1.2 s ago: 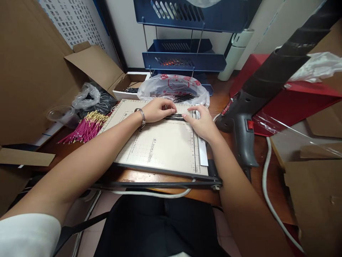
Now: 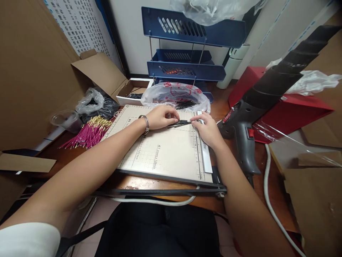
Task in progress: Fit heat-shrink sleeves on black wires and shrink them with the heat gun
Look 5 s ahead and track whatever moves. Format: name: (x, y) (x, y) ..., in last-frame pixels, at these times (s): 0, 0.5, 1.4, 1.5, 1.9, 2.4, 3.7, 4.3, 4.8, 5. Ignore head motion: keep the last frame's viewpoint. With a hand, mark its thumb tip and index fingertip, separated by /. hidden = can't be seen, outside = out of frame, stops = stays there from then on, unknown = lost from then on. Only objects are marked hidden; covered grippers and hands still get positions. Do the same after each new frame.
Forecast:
left hand: (177, 120)/(179, 121) (179, 123)/(180, 124) (180, 122)/(179, 123) (180, 122)/(180, 123) (182, 122)/(181, 123) (182, 124)/(180, 125) (183, 122)/(182, 123) (185, 119)/(184, 120) stops
right hand: (193, 123)/(190, 120) (188, 124)/(190, 123) (191, 122)/(193, 116) (190, 123)/(192, 117) (192, 122)/(193, 116) (193, 126)/(193, 115) (191, 123)/(191, 117) (190, 118)/(190, 118) (187, 119)/(187, 119) (186, 118)/(187, 120)

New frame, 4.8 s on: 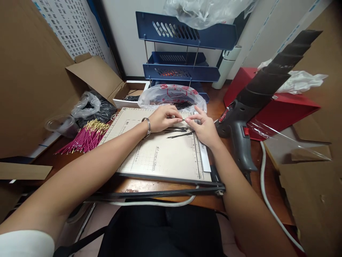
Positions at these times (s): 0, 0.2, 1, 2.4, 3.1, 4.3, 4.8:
right hand: (184, 120)/(185, 120) (184, 119)/(185, 121) (183, 122)/(185, 123) (189, 124)/(188, 120) (191, 124)/(189, 118) (185, 122)/(186, 123) (184, 122)/(184, 124)

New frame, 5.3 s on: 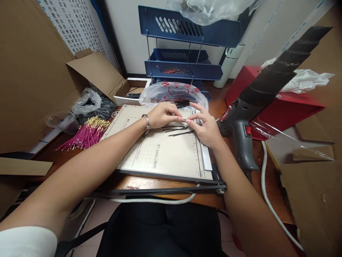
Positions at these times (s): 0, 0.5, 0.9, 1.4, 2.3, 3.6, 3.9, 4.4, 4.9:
thin black wire: (182, 119) (183, 117) (183, 116) (183, 115) (179, 106) hidden hidden hidden hidden
left hand: (184, 120)/(182, 121) (184, 119)/(184, 119) (184, 118)/(184, 119) (183, 113)/(179, 115) (178, 105)/(177, 110) (181, 123)/(180, 124) stops
right hand: (185, 120)/(186, 123) (187, 119)/(187, 121) (186, 119)/(187, 120) (188, 117)/(188, 120) (186, 125)/(186, 124) (189, 123)/(192, 114) stops

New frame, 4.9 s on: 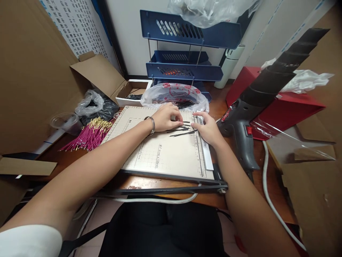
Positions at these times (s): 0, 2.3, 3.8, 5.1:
left hand: (183, 124)/(181, 125) (184, 181)/(193, 177) (182, 122)/(179, 124) (180, 123)/(182, 123)
right hand: (192, 124)/(192, 116) (190, 122)/(188, 118) (187, 124)/(186, 123) (191, 120)/(190, 114)

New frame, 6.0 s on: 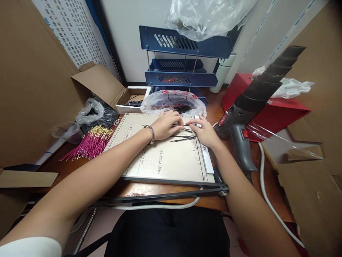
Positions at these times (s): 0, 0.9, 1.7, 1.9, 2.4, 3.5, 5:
right hand: (190, 124)/(186, 123) (189, 125)/(188, 126) (187, 126)/(186, 129) (187, 125)/(187, 130) (188, 125)/(186, 130) (186, 126)/(184, 127) (186, 124)/(185, 127)

